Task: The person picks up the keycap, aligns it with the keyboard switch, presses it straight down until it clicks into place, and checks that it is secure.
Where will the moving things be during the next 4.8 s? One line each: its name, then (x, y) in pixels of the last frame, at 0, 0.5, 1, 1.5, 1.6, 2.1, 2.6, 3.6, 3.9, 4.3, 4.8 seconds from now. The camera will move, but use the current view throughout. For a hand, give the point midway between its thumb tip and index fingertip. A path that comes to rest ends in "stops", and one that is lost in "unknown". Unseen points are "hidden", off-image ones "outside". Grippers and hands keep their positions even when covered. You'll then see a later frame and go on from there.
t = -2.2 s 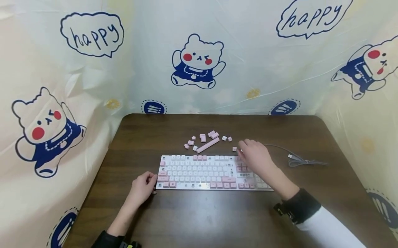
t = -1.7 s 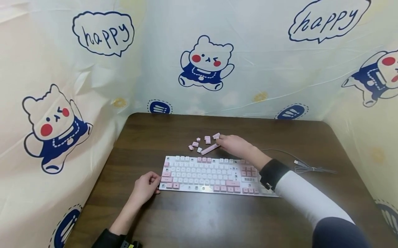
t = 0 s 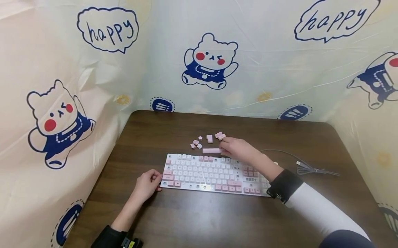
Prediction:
long pink spacebar keycap: (213, 151) (211, 159) (210, 164) (203, 170) (201, 172) (197, 177) (196, 176) (195, 183) stops
left hand: (155, 178) (155, 178) (156, 178) (158, 170) (164, 170) (182, 178) (181, 178) (179, 185) stops
right hand: (216, 153) (216, 161) (213, 167) (207, 174) (205, 175) (201, 179) (201, 178) (201, 186) stops

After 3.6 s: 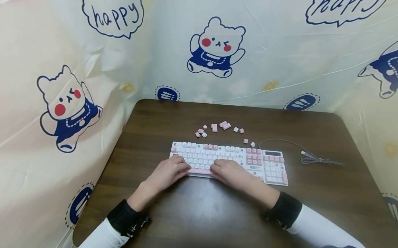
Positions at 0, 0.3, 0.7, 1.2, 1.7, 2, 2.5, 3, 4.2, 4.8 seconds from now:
left hand: (184, 172) (184, 173) (184, 172) (184, 173) (185, 173) (185, 174) (186, 173) (186, 173) (166, 157) (163, 157)
right hand: (205, 174) (205, 174) (205, 174) (205, 174) (205, 173) (206, 173) (207, 172) (207, 172) (211, 175) (246, 154)

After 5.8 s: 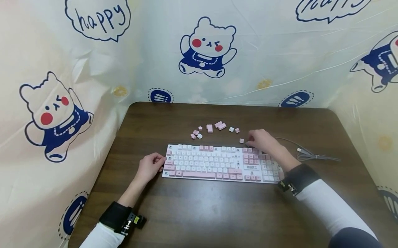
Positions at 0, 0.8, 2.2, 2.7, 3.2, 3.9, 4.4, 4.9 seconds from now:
small white keycap: (248, 143) (247, 143) (248, 142) (254, 142) (271, 153) (275, 157) stops
right hand: (242, 143) (241, 141) (242, 144) (248, 143) (264, 155) (268, 164) stops

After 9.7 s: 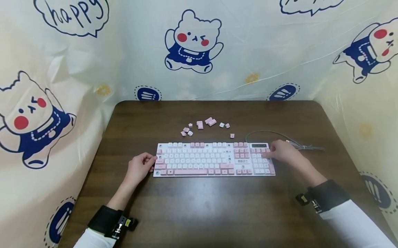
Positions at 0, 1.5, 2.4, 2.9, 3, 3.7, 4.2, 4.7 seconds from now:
small pink keycap: (232, 136) (232, 136) (231, 135) (231, 135) (232, 135) (236, 136) (239, 146) (243, 155)
right hand: (261, 156) (236, 138) (225, 135) (225, 136) (226, 136) (230, 139) (233, 149) (237, 158)

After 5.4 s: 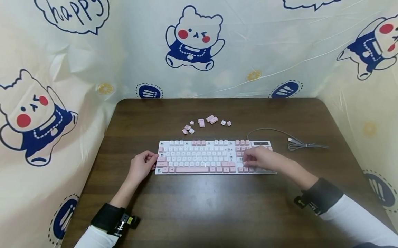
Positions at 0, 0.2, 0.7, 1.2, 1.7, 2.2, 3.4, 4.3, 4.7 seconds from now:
right hand: (239, 166) (239, 166) (239, 165) (238, 165) (239, 165) (240, 163) (241, 163) (238, 153) (238, 143)

